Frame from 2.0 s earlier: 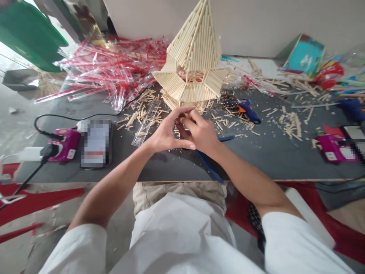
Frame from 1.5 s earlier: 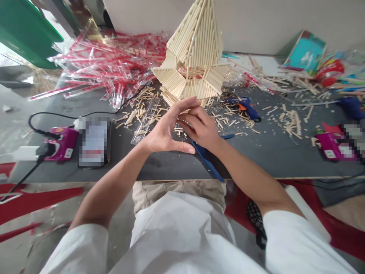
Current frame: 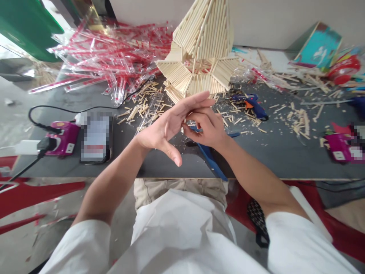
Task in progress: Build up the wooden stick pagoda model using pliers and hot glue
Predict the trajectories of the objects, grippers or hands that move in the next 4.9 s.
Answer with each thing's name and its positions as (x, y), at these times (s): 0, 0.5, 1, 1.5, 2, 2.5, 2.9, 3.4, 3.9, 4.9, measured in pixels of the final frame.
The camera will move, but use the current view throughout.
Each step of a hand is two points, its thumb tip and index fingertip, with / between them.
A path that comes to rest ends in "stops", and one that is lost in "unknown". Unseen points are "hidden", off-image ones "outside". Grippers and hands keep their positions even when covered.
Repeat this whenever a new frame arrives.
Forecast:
left hand: (186, 167)/(210, 95) (177, 97)/(190, 92) (191, 111)/(187, 120) (185, 106)/(183, 112) (183, 108)/(181, 110) (187, 109)/(182, 111) (189, 111)/(185, 115) (185, 110)/(183, 114) (181, 112)/(182, 109) (182, 114)/(182, 109)
right hand: (185, 126)/(185, 120) (186, 120)/(187, 114) (187, 114)/(189, 112) (188, 112)/(193, 116) (189, 113)/(187, 116) (187, 114)/(196, 119) (186, 114)/(186, 111) (189, 109)/(188, 104) (187, 107)/(185, 105) (188, 107)/(184, 105)

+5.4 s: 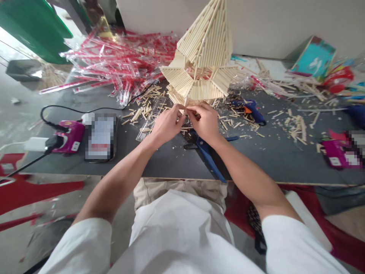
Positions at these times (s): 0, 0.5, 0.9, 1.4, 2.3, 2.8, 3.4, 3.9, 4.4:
left hand: (183, 117)/(185, 109) (183, 118)/(186, 110) (184, 117)/(185, 109) (184, 117)/(186, 110) (147, 160)/(197, 165) (163, 144)/(197, 155) (199, 146)/(204, 141) (205, 160)/(219, 130) (169, 171)/(224, 133)
right hand: (188, 111)/(186, 109) (188, 110)/(186, 109) (190, 113)/(187, 110) (188, 111)/(186, 110) (190, 117)/(188, 121) (188, 119)/(185, 121) stops

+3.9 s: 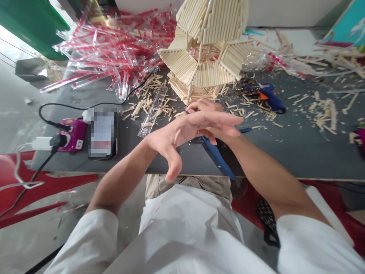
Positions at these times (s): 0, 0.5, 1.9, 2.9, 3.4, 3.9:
left hand: (212, 161)/(229, 122) (168, 178)/(237, 126) (205, 155)/(227, 136) (174, 112)/(181, 115) (185, 114)/(184, 112) (173, 105)/(175, 105)
right hand: (194, 116)/(191, 117) (192, 113)/(189, 115) (189, 115)/(192, 117) (228, 114)/(229, 117) (228, 113)/(228, 112) (227, 105)/(224, 106)

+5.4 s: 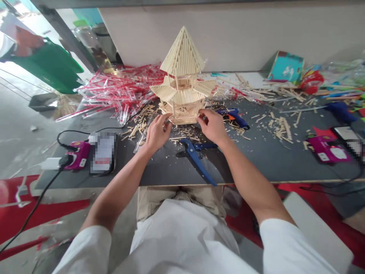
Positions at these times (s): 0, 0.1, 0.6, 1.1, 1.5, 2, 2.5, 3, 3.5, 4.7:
wooden stick pagoda model: (183, 80) (183, 78) (185, 73) stops
left hand: (169, 124)/(171, 115) (169, 121)/(170, 111) (171, 117)/(167, 100) (174, 121)/(171, 102) (171, 121)/(168, 99) (166, 122)/(169, 111) (158, 129)/(170, 126) (172, 122)/(173, 120) (161, 84)/(161, 88) unknown
right hand: (197, 118)/(196, 115) (198, 116)/(197, 111) (198, 109)/(202, 95) (200, 109)/(206, 91) (201, 108)/(203, 94) (203, 107)/(206, 93) (197, 117)/(197, 119) (190, 122)/(191, 125) (188, 130)/(189, 131) (186, 122)/(185, 125)

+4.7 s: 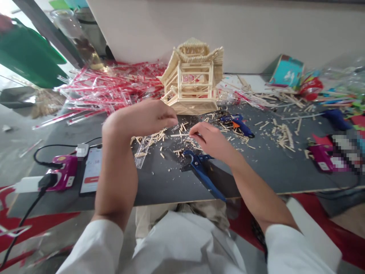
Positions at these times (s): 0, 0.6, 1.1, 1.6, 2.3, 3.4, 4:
short wooden stick: hidden (191, 98) (191, 71) (187, 104) (182, 74) (181, 72) (181, 71)
right hand: (193, 135)/(192, 138) (201, 97)/(196, 98) (202, 61)/(197, 69) (191, 106)/(190, 105) (181, 81)/(184, 79) (183, 82)/(181, 73) (181, 83)/(185, 78)

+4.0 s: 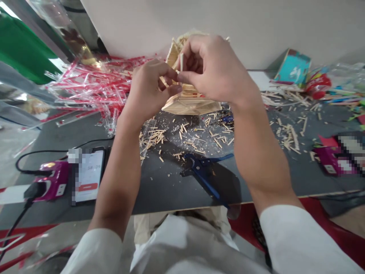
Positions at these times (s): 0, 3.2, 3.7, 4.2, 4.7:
short wooden stick: (181, 67) (182, 83) (182, 83) (176, 78) (198, 151)
left hand: (186, 90)/(176, 83) (178, 91)/(174, 71) (178, 91)/(174, 70) (179, 76)/(175, 74) (192, 149)/(187, 159)

